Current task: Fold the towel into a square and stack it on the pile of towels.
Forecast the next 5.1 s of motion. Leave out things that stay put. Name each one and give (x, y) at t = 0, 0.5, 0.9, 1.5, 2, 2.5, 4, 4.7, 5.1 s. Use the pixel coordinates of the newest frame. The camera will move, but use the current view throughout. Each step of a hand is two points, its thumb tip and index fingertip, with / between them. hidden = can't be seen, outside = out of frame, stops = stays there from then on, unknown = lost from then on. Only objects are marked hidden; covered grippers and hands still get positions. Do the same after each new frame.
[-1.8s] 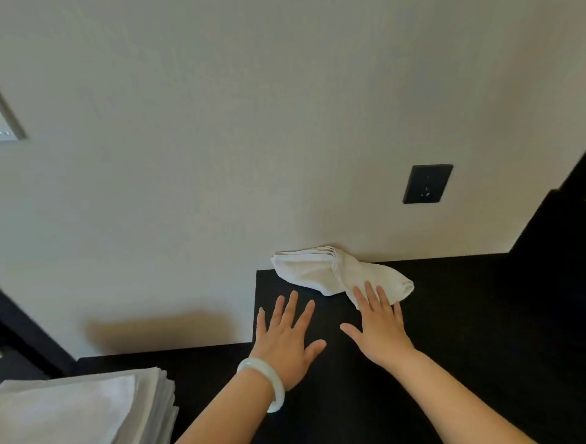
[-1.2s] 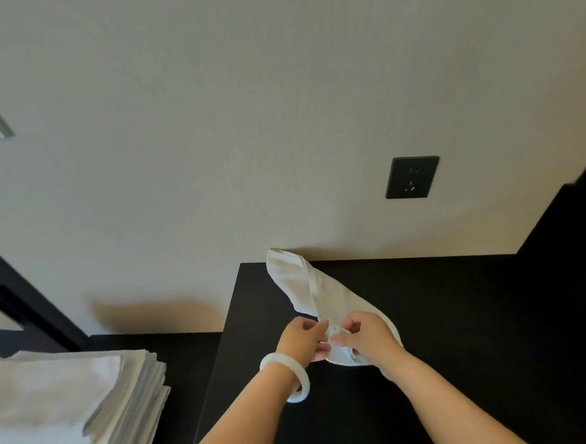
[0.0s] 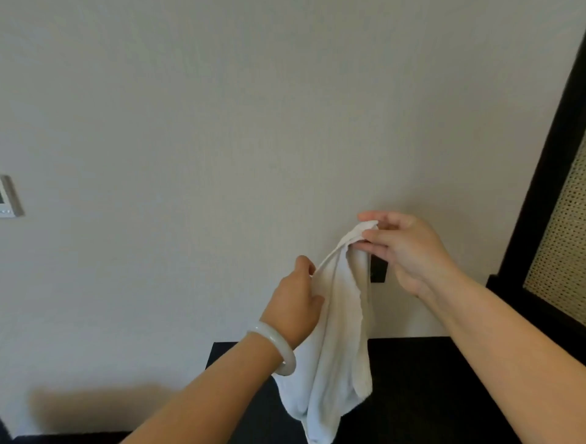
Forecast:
small white towel: (337, 334) (348, 334) (363, 332) (354, 314) (324, 331) (296, 313) outside outside outside
left hand: (317, 290)/(315, 277) (341, 291)/(347, 280) (342, 270)/(343, 284) (279, 277)/(276, 294) (251, 246)/(247, 231) (230, 238)/(220, 249) outside outside outside
right hand: (361, 238)/(359, 220) (366, 226)/(366, 224) (360, 222)/(364, 218) (430, 229)/(437, 229) (439, 261)/(434, 261) (398, 249)/(401, 247) outside/(350, 437) outside outside

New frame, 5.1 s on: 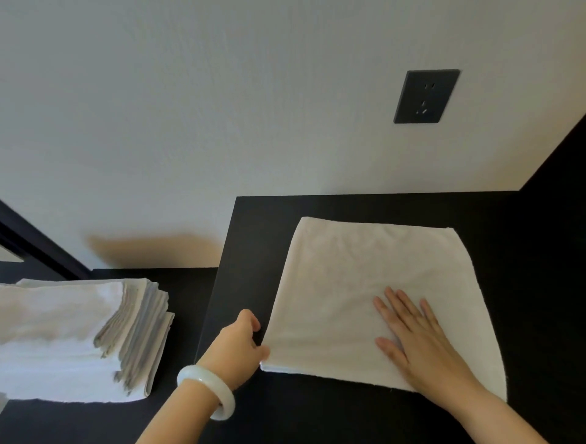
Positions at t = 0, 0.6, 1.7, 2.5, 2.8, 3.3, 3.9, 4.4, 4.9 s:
small white towel: (377, 298) (376, 291) (376, 291) (376, 291) (376, 291) (372, 304) (362, 331) (362, 322) (365, 323)
left hand: (267, 345)/(260, 326) (324, 289)/(309, 255) (327, 225)/(314, 203) (359, 343)/(358, 299) (314, 371)/(313, 310) (292, 363)/(303, 357) (273, 290)/(275, 297) (272, 267)/(276, 275) (333, 289)/(339, 277)
right hand: (380, 336)/(379, 294) (438, 283)/(460, 263) (428, 225)/(450, 210) (388, 331)/(397, 293) (436, 386)/(432, 324) (471, 378)/(445, 373) (444, 315)/(446, 302) (449, 285)/(452, 288) (386, 298)/(387, 269)

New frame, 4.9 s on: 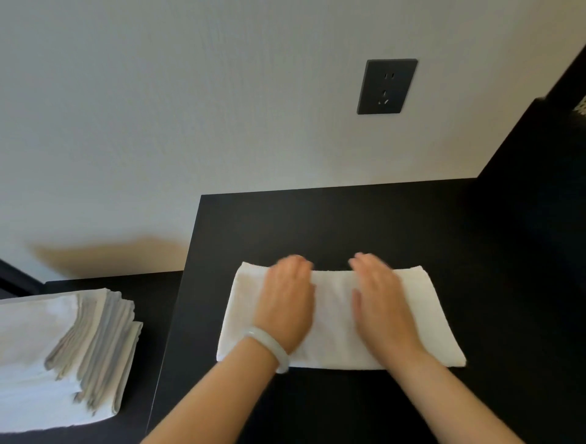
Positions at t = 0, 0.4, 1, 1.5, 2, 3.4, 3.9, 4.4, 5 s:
small white towel: (335, 316) (335, 316) (335, 316) (335, 316) (338, 318) outside outside outside (6, 336)
left hand: (304, 285)/(310, 273) (282, 298)/(266, 265) (289, 321)/(278, 280) (275, 300)/(265, 265) (240, 311)/(225, 294) outside outside outside outside
right hand: (358, 290)/(357, 261) (401, 298)/(417, 267) (413, 317)/(427, 281) (390, 296)/(400, 265) (418, 320)/(449, 311) outside (89, 322)/(103, 321) (64, 301)/(73, 300) (93, 315)/(102, 313)

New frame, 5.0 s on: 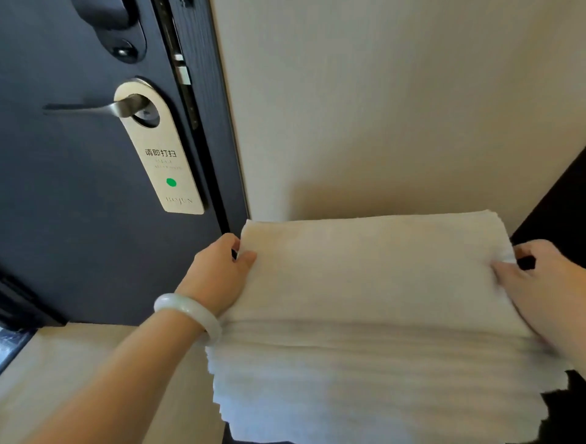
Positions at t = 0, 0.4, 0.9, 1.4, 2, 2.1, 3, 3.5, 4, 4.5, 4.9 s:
small white towel: (374, 273) (363, 261) (361, 254) (369, 264) (372, 291) stops
left hand: (251, 246)/(244, 252) (249, 242)/(238, 255) (249, 248)/(240, 259) (248, 281)/(244, 256) (291, 335)/(291, 284) (288, 332)/(285, 286) (206, 341)/(219, 333) (192, 348)/(213, 335) (196, 358)/(195, 334) (205, 383)/(230, 354) (179, 379)/(244, 354)
right hand: (488, 259)/(508, 256) (505, 253)/(499, 266) (492, 261)/(495, 274) (474, 275)/(514, 243) (418, 363)/(404, 277) (368, 384)/(355, 272) (228, 335)/(234, 305) (220, 331)/(224, 301) (245, 343)/(239, 314) (249, 372)/(254, 298) (261, 391)/(268, 311)

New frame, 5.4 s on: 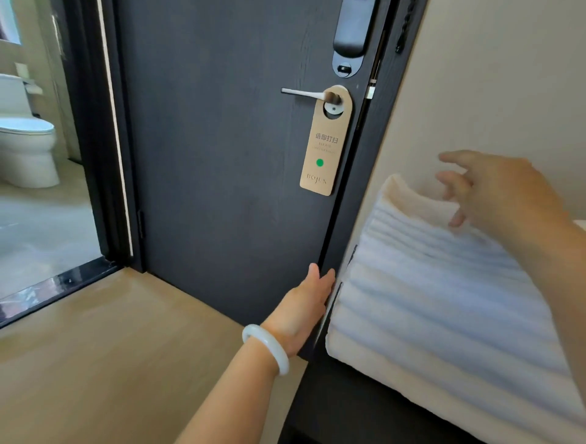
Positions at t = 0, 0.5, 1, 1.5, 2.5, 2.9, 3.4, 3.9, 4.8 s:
left hand: (325, 265)/(336, 272) (342, 276)/(359, 290) (362, 200)/(386, 219) (343, 214)/(349, 233) (410, 217)/(410, 219) (545, 288)/(540, 240) (541, 284)/(504, 242) (544, 243)/(505, 231) (523, 329)/(558, 232)
right hand: (439, 167)/(440, 148) (394, 214)/(387, 198) (394, 220)/(383, 202) (399, 202)/(392, 201) (536, 282)/(530, 237) outside outside outside outside

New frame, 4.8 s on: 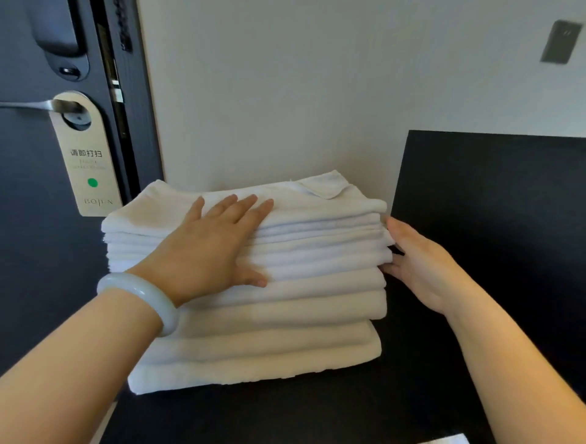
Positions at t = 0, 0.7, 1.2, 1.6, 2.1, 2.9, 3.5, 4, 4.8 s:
left hand: (269, 279)/(269, 194) (278, 273)/(273, 203) (279, 274)/(272, 201) (280, 263)/(272, 206) (268, 286)/(271, 203) (327, 384)/(336, 317) (333, 383)/(342, 316) (305, 411)/(304, 346) (138, 357)/(136, 332)
right hand: (381, 221)/(378, 210) (376, 251)/(384, 253) (385, 239)/(390, 243) (386, 242)/(386, 245) (384, 238)/(385, 230) (372, 272)/(375, 276) (374, 282)/(382, 289) (365, 273)/(368, 262) (354, 330)/(363, 317)

